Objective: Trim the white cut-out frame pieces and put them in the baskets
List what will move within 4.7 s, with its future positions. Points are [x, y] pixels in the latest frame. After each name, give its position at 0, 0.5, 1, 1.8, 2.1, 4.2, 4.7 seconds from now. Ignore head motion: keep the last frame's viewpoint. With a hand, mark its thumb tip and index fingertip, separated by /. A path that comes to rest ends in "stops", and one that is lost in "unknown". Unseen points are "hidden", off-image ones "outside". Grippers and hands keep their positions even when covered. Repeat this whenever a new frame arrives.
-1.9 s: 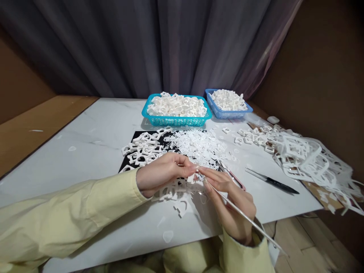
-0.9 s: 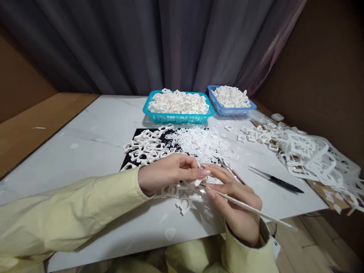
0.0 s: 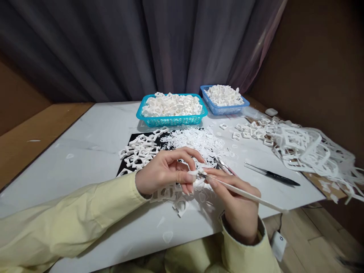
long white-handled craft knife: [242, 193] [248, 192] [251, 216] [232, 226] [229, 220] hidden [214, 133]
small white cut-out frame piece: [197, 174] [196, 180] [195, 183] [196, 186] [199, 191] hidden hidden
small white cut-out frame piece: hidden hidden hidden hidden hidden [156, 128] [176, 128]
left hand: [197, 180]/[195, 175] [195, 180]/[192, 177] [196, 184]/[192, 178] [196, 185]/[194, 179] [201, 193]/[195, 187] [158, 123]/[160, 126] [180, 128]/[175, 127]
right hand: [210, 182]/[210, 183] [217, 184]/[218, 187] [208, 194]/[207, 196] [205, 190]/[198, 194] [210, 184]/[201, 180] unknown

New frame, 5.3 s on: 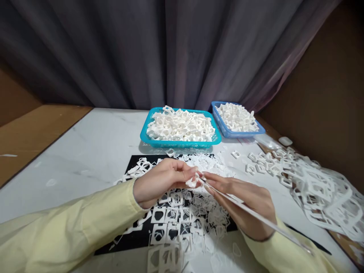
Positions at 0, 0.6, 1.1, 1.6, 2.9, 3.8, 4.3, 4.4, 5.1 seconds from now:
long white-handled craft knife: [251, 212] [245, 218] [223, 240] [252, 211] [227, 233] [246, 188] [258, 204] [258, 204] [235, 174]
small white cut-out frame piece: [193, 180] [193, 183] [194, 184] [196, 183] [193, 183] [196, 187] [203, 170] [203, 170] [200, 179]
left hand: [203, 170]/[196, 182] [202, 177]/[189, 185] [204, 178]/[191, 187] [201, 176]/[190, 186] [201, 178]/[191, 186] [207, 181]/[194, 189] [205, 175]/[198, 167] [203, 173]/[197, 169] [199, 177]/[196, 181]
right hand: [215, 193]/[207, 189] [209, 192]/[207, 197] [208, 189]/[199, 185] [214, 191]/[214, 195] [208, 197]/[196, 192] [211, 193]/[220, 202] [218, 184]/[212, 184] [218, 185]/[212, 184] [213, 177]/[215, 181]

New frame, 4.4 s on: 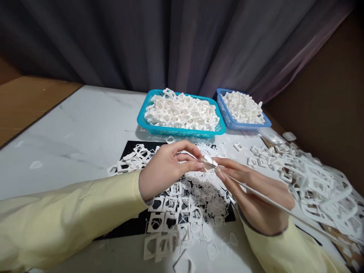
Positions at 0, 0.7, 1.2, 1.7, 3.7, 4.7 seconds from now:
long white-handled craft knife: [273, 203] [244, 167] [276, 212] [271, 219] [302, 173] [269, 192]
small white cut-out frame piece: [209, 162] [204, 170] [205, 177] [204, 176] hidden hidden
small white cut-out frame piece: [169, 140] [169, 140] [169, 140] [169, 140] [176, 147] [226, 168]
left hand: [208, 164]/[201, 160] [204, 169]/[201, 173] [204, 171]/[207, 174] [205, 172]/[206, 175] [174, 150]/[172, 148] [206, 162]/[205, 169]
right hand: [224, 178]/[219, 177] [218, 169]/[220, 174] [221, 190]/[221, 195] [220, 186]/[219, 190] [262, 144]/[255, 145] [224, 174]/[222, 177]

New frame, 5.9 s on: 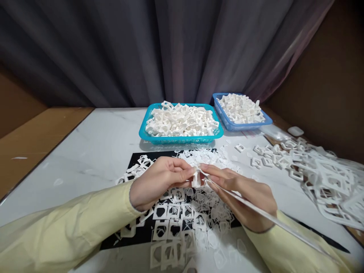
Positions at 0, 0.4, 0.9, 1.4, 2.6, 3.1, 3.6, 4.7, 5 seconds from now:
long white-handled craft knife: [263, 214] [255, 221] [230, 240] [240, 226] [260, 189] [264, 200] [266, 213] [266, 211] [261, 216]
left hand: [201, 176]/[196, 177] [200, 178]/[196, 178] [201, 172]/[199, 181] [199, 170]/[200, 177] [202, 170]/[206, 183] [201, 179]/[209, 176] [202, 178]/[209, 179] [200, 171]/[203, 183] [200, 170]/[202, 183]
right hand: [214, 188]/[209, 187] [209, 188]/[200, 188] [209, 185]/[196, 182] [208, 183]/[195, 179] [216, 183]/[214, 183] [217, 189]/[217, 194] [221, 192]/[216, 198] [220, 186]/[216, 184] [218, 190]/[212, 190]

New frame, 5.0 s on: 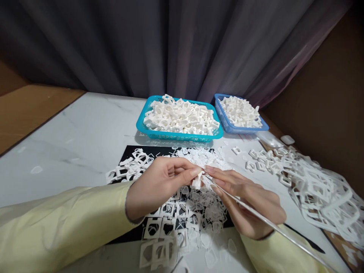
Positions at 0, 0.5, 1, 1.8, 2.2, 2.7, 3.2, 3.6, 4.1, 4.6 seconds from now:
long white-handled craft knife: [265, 220] [250, 224] [232, 234] [276, 215] [275, 209] [274, 213] [268, 200] [268, 189] [269, 189] [269, 206]
small white cut-out frame piece: [197, 180] [198, 179] [198, 178] [199, 184] [199, 183] [197, 184] [196, 184] [201, 170] [201, 169] [203, 177]
left hand: [203, 169]/[202, 182] [204, 169]/[203, 181] [204, 172]/[202, 181] [204, 174]/[206, 186] [204, 175]/[203, 188] [201, 174]/[199, 186] [206, 173]/[203, 184] [208, 179]/[203, 174] [206, 176]/[204, 175] [207, 182]/[203, 181]
right hand: [219, 190]/[216, 191] [216, 186]/[205, 181] [214, 188]/[202, 176] [227, 176]/[227, 173] [220, 188]/[215, 189] [217, 190]/[213, 194] [216, 187]/[214, 189] [221, 174]/[226, 183] [224, 176]/[229, 185] [218, 189]/[220, 194]

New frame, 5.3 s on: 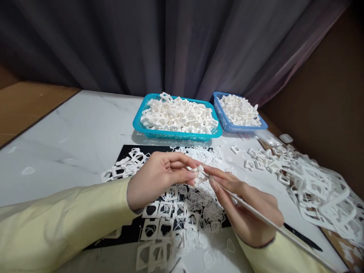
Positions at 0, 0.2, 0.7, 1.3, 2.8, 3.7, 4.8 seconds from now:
long white-handled craft knife: [260, 216] [265, 198] [256, 193] [252, 216] [245, 219] [254, 211] [227, 227]
small white cut-out frame piece: [198, 176] [199, 176] [199, 171] [196, 178] stops
left hand: [199, 173]/[198, 170] [199, 175]/[198, 172] [200, 171]/[197, 171] [199, 176]/[197, 176] [199, 180]/[197, 181] [200, 179]/[198, 178] [199, 177]/[196, 177]
right hand: [216, 188]/[213, 189] [217, 180]/[216, 186] [214, 181]/[214, 184] [209, 188]/[206, 188] [207, 185]/[202, 187] [213, 187]/[208, 186] [205, 185]/[196, 182]

